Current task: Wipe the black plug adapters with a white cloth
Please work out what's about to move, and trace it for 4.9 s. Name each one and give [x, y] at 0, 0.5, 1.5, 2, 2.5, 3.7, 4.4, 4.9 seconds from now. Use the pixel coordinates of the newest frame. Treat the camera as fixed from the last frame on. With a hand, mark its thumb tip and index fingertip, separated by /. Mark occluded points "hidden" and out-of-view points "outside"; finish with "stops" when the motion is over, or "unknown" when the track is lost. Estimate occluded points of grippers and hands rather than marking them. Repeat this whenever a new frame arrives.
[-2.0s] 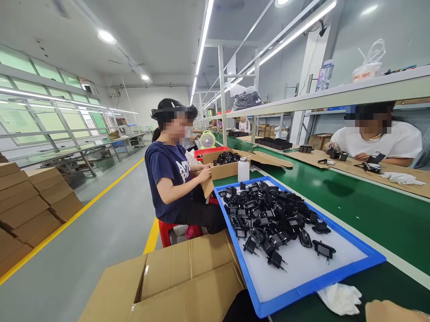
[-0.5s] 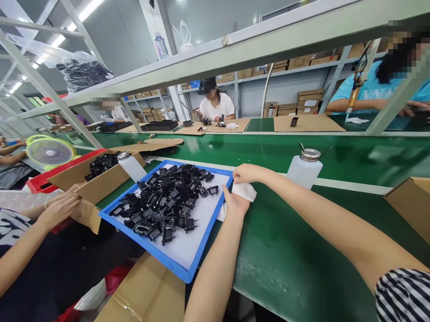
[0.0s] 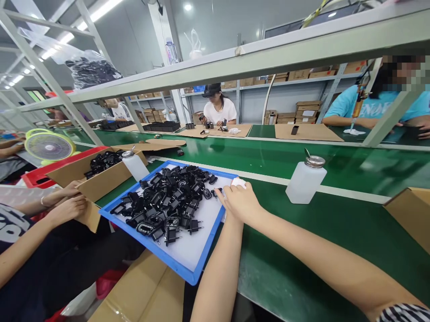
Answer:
folded white cloth: [239, 182] [232, 182] [242, 194] [250, 200] [258, 207] [275, 207] [271, 203] [238, 212]
black adapter body: [180, 152] [180, 152] [180, 152] [180, 152] [180, 152] [233, 157] [247, 207] [233, 234]
right hand: [223, 193]/[226, 193] [232, 191]/[231, 196] [237, 184]/[240, 182] unknown

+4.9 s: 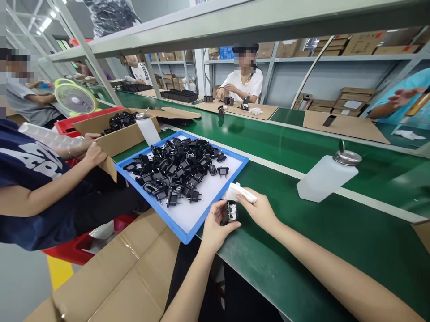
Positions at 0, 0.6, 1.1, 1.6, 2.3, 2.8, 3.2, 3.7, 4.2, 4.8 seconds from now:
folded white cloth: [241, 192] [245, 236] [239, 207] [260, 229] [254, 205] stops
black adapter body: [230, 212] [224, 213] [226, 216] [222, 213] [219, 231] [223, 230] [219, 235] [216, 235] [229, 228] [227, 233]
black two-pin plug cap: [223, 171] [223, 171] [223, 171] [223, 171] [221, 170] [227, 173] [232, 225] [233, 225] [237, 223] [232, 224]
left hand: [241, 223]/[227, 203] [235, 221]/[223, 203] [241, 227]/[228, 207] [239, 222]/[224, 203] [229, 240]/[221, 214] [230, 235]/[227, 217] [231, 234]/[227, 216] [232, 234]/[230, 216] [227, 234]/[230, 229] [232, 237]/[231, 226]
right hand: [238, 195]/[233, 194] [247, 231]/[241, 232] [240, 209]/[228, 201] [259, 226]/[249, 225] [219, 176]/[217, 166] [228, 178]/[223, 170] [239, 226]/[231, 224] [235, 228]/[228, 226] [235, 233]/[234, 227] [236, 233]/[233, 223]

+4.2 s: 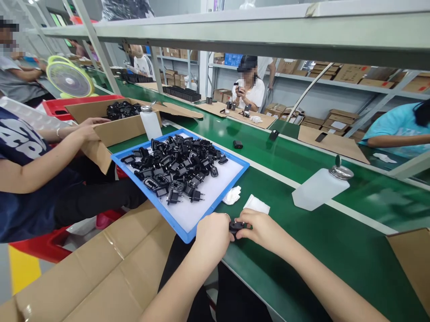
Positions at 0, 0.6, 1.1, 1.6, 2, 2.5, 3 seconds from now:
black adapter body: [236, 229] [233, 231] [240, 230] [237, 229] [240, 224] [235, 243] [233, 275]
black two-pin plug cap: [238, 225] [234, 227] [240, 226] [237, 225] [239, 217] [231, 224] [235, 244]
black adapter body: [238, 144] [238, 144] [238, 144] [263, 151] [252, 194] [248, 206] [244, 218]
left hand: [229, 236]/[231, 230] [234, 238]/[233, 228] [227, 233]/[234, 230] [243, 233]/[242, 223] [245, 230]/[239, 217] [235, 238]/[234, 226] [230, 309]/[232, 254]
right hand: [236, 235]/[235, 229] [238, 235]/[235, 225] [241, 211]/[237, 206] [261, 154]/[267, 150] [247, 203]/[247, 183] [244, 266]/[238, 217] [229, 291]/[249, 261]

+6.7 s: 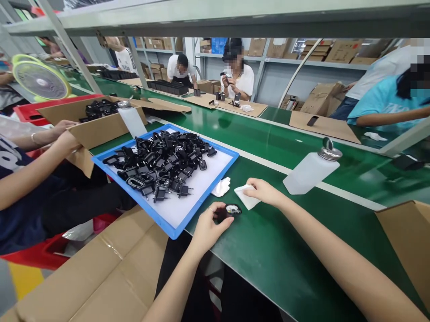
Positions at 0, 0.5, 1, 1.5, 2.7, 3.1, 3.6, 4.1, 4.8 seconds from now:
folded white cloth: [247, 196] [233, 209] [241, 238] [227, 206] [248, 209] [245, 197] stops
black adapter body: [230, 212] [224, 225] [211, 216] [222, 230] [209, 232] [223, 220] [222, 218] [213, 215] [225, 216]
black two-pin plug cap: [202, 165] [202, 165] [202, 165] [202, 165] [202, 165] [202, 165] [209, 182] [219, 210] [227, 211]
left hand: [231, 217]/[227, 207] [217, 219]/[224, 214] [204, 217]/[204, 204] [212, 231]/[214, 213] [204, 239]/[202, 218] [229, 224]/[228, 209] [226, 225]/[223, 204] [204, 200]/[212, 197] [223, 221]/[221, 202]
right hand: [243, 192]/[248, 191] [233, 207]/[228, 203] [245, 229]/[238, 228] [230, 204]/[223, 203] [247, 201]/[242, 194] [205, 175]/[199, 173] [188, 178]/[185, 173] [223, 209]/[212, 206] [229, 220]/[225, 207]

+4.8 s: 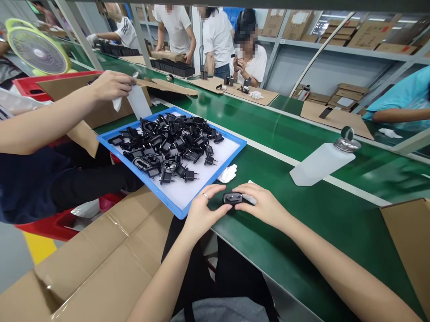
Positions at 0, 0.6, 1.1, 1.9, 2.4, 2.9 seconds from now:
left hand: [230, 205]/[228, 187] [231, 207]/[232, 194] [228, 211]/[226, 203] [231, 213]/[224, 205] unknown
right hand: [235, 205]/[231, 193] [235, 208]/[230, 196] [237, 210]/[235, 201] [244, 204]/[238, 204] unknown

